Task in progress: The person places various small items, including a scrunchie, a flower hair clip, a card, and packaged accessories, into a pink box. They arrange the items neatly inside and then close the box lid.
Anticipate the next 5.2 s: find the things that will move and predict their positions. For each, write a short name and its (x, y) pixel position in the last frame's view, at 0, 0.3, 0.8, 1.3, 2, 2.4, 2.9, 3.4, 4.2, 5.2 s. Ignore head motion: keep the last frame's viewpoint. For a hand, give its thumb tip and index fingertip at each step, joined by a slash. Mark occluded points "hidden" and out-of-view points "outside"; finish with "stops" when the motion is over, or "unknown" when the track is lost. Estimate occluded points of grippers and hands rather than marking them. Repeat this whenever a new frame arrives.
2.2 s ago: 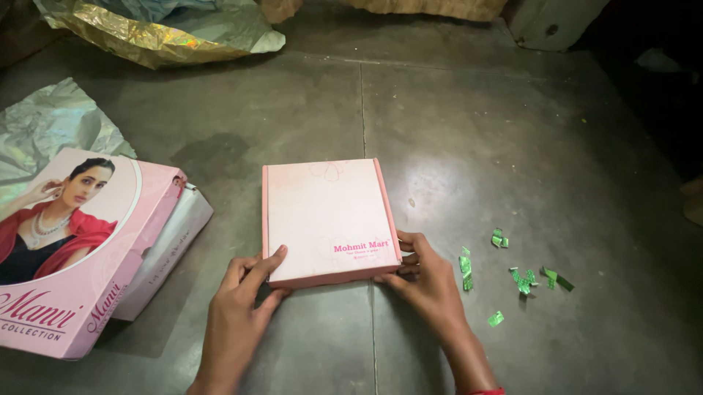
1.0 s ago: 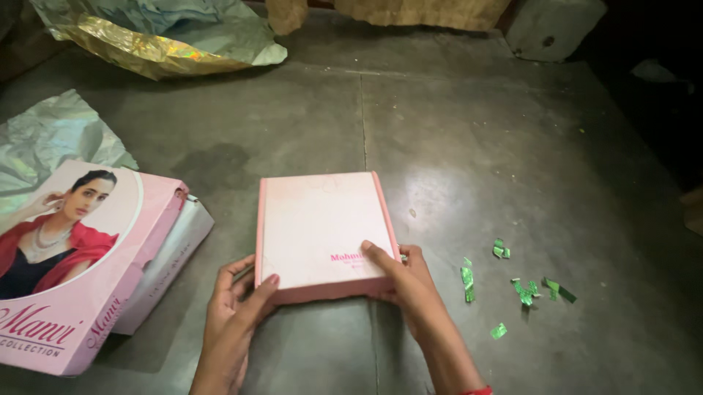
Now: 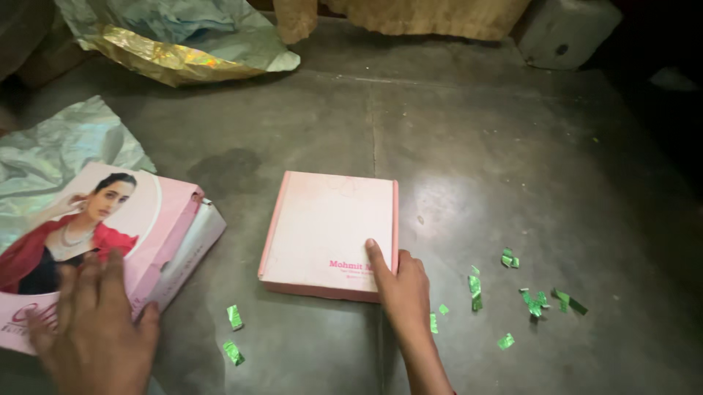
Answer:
pink Mohmit Mart box: (333, 233) (333, 231) (334, 233) (335, 237) (291, 209) stops
pink Manvi box with woman's portrait: (90, 255) (90, 255) (90, 255) (90, 255) (90, 255) (79, 248) (132, 202) (209, 173) (249, 145) (254, 152)
left hand: (157, 307)/(108, 250) (148, 313)/(120, 255) (146, 291)/(125, 243) (286, 271)/(274, 243) (144, 247)/(116, 214) (17, 268)/outside (25, 251)/(23, 236) (112, 241)/(92, 213) (121, 245)/(102, 213) (101, 238)/(81, 214)
right hand: (370, 244)/(386, 261) (377, 243)/(394, 245) (379, 247)/(397, 237) (392, 241)/(394, 227) (288, 255)/(304, 220) (95, 299)/(149, 282) (147, 252)/(162, 235) (233, 207)/(237, 200) (259, 169)/(264, 168) (239, 204)/(288, 182)

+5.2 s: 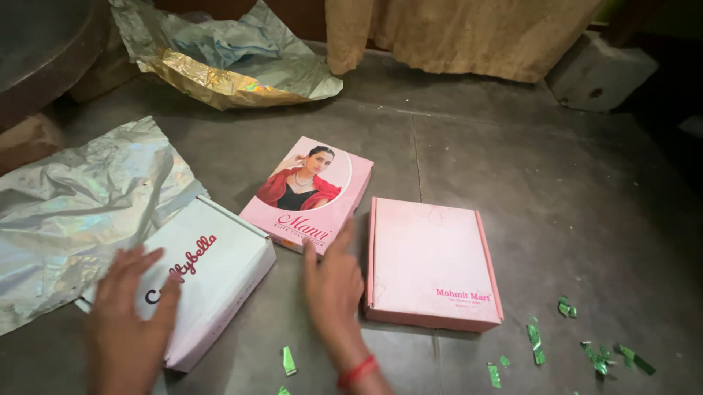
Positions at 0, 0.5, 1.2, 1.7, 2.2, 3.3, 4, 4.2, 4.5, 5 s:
white Craftybella box: (185, 276) (172, 269) (211, 206) (418, 213) (493, 215) (486, 215) (479, 216) stops
left hand: (176, 279)/(159, 253) (132, 292)/(98, 281) (158, 260)/(118, 246) (363, 254)/(329, 233) (438, 256)/(408, 231) (440, 252)/(408, 230) (349, 241)/(326, 224) (346, 244)/(313, 213) (341, 243)/(311, 210) (321, 231)/(317, 204)
right hand: (307, 245)/(355, 223) (192, 299)/(245, 283) (245, 256)/(294, 204) (441, 261)/(455, 227) (516, 251)/(516, 226) (519, 249)/(513, 227) (508, 247)/(511, 226) (505, 248)/(510, 227) stops

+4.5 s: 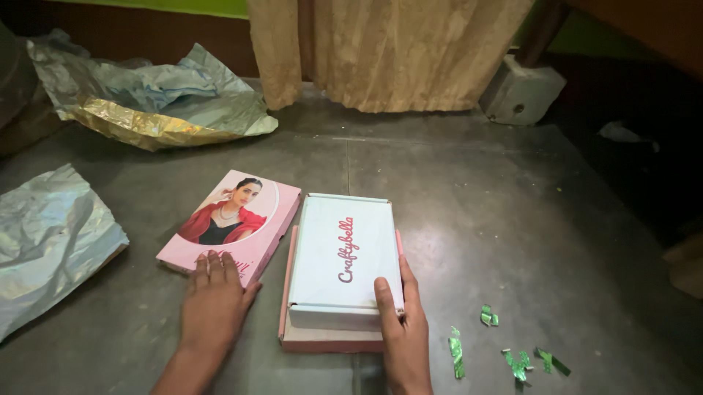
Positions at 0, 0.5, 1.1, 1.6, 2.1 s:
pink Manvi box with woman's portrait: (232, 226) (228, 227) (227, 245) (215, 225) (239, 211)
left hand: (256, 286)/(221, 255) (240, 274)/(235, 247) (246, 289)/(247, 259) (212, 283)/(219, 235) (248, 258)/(254, 211)

